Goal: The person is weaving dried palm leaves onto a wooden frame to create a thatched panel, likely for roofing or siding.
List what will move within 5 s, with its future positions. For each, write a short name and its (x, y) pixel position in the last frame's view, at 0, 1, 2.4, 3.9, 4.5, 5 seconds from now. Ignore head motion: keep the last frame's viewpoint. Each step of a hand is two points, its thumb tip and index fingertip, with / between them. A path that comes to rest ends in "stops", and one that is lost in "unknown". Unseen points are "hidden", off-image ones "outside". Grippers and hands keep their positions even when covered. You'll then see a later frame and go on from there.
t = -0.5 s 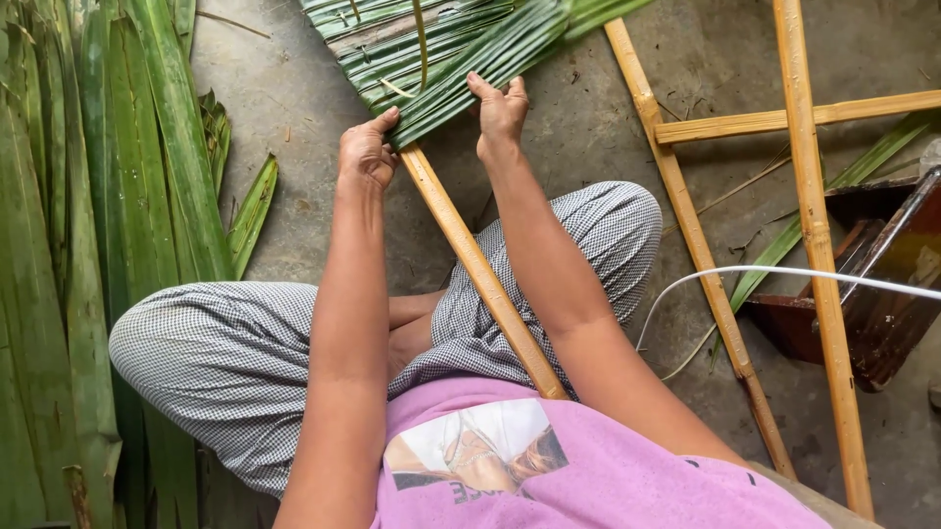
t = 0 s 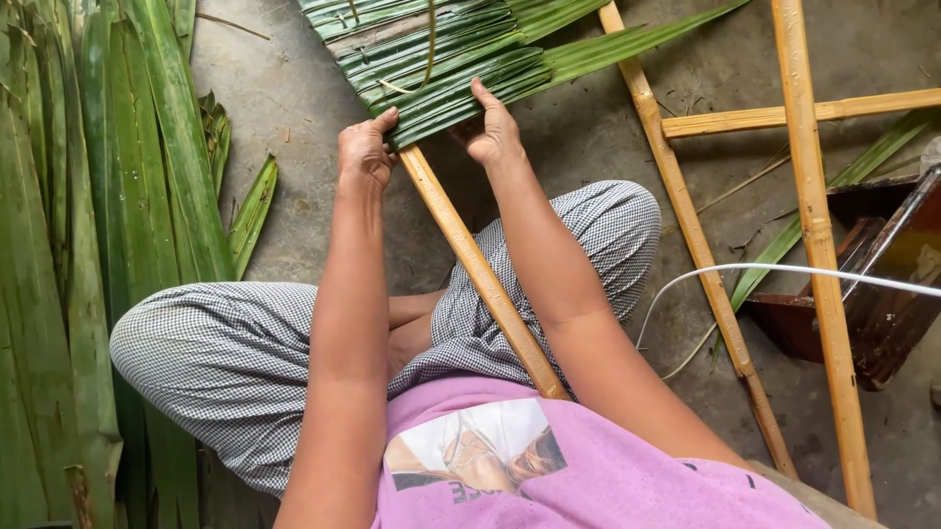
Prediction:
folded green palm leaf: (522, 73) (524, 74) (535, 95) (528, 89) (529, 79) (527, 64)
left hand: (390, 110)/(392, 116) (395, 110)/(397, 115) (408, 120)/(402, 125) (367, 115)/(380, 121) (364, 103)/(377, 107) (359, 95)/(371, 99)
right hand: (477, 80)/(469, 86) (472, 70)/(465, 91) (480, 88)/(495, 111) (475, 84)/(477, 102) (479, 71)/(476, 90) (477, 60)/(472, 82)

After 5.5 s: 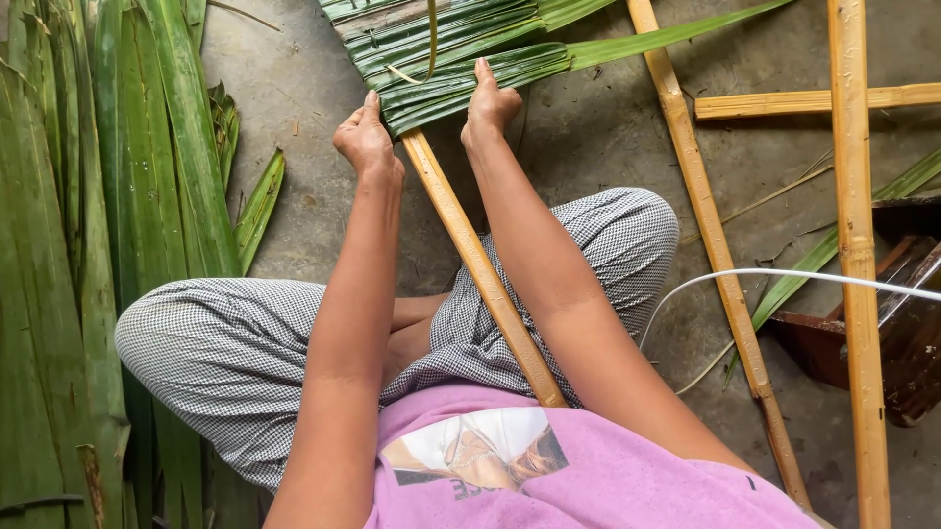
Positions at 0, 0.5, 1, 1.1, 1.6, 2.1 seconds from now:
left hand: (371, 97)/(382, 99) (374, 97)/(385, 103) (382, 117)/(388, 107) (390, 127)/(402, 121) (390, 125)/(411, 139) (385, 118)/(407, 137)

